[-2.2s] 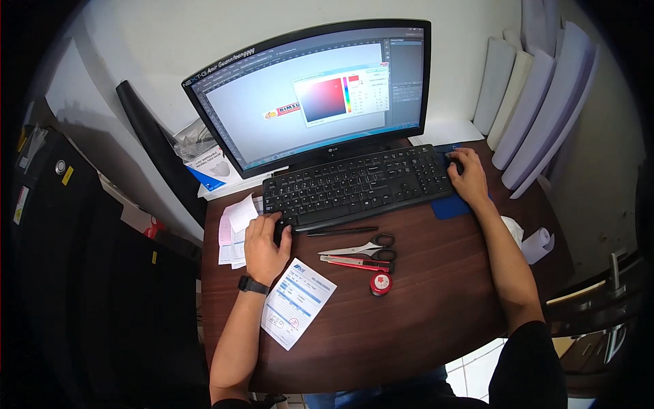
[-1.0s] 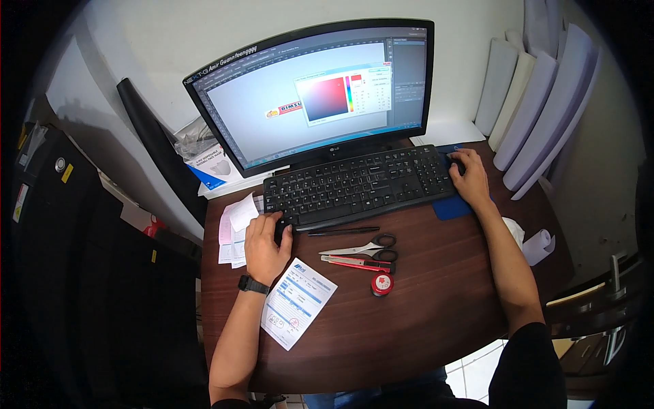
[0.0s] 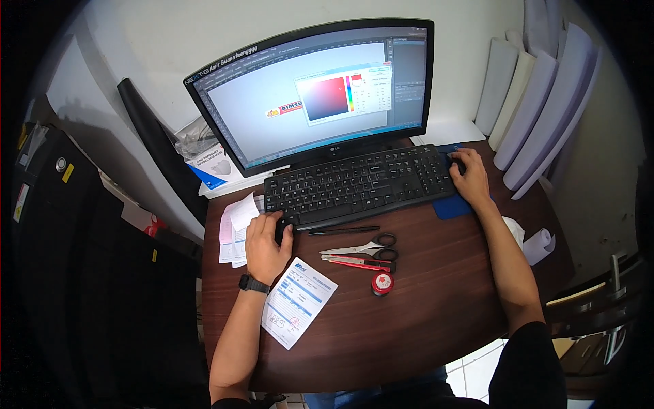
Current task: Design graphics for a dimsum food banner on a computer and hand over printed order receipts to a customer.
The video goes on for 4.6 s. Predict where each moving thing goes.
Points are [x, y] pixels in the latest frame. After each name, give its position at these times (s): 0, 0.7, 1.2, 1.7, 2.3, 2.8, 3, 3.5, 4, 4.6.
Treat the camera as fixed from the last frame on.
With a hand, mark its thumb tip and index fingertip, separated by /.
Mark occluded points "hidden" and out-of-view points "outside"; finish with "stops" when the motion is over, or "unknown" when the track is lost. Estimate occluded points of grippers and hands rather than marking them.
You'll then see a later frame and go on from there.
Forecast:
black computer mouse: [458, 165] [458, 164] [458, 166] [460, 164] [461, 166] [461, 164] [460, 164] [464, 160] [443, 274] [443, 274]

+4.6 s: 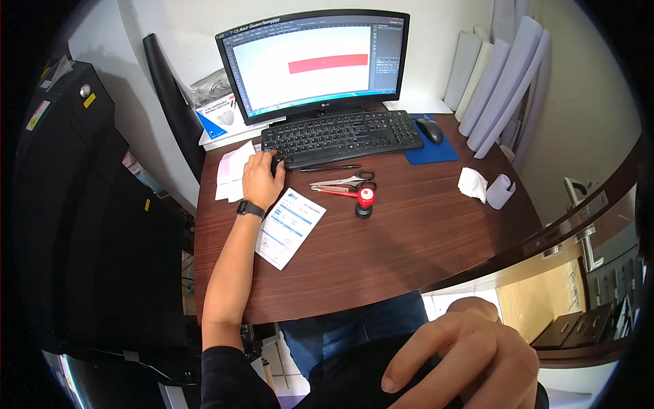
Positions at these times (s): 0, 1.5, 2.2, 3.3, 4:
black computer mouse: [430, 130] [423, 126] [418, 126] [413, 125] [427, 126]
right hand: outside [420, 128]/[419, 117] [415, 131]/[412, 114] [409, 127]/[408, 109] [423, 125]/[425, 118]

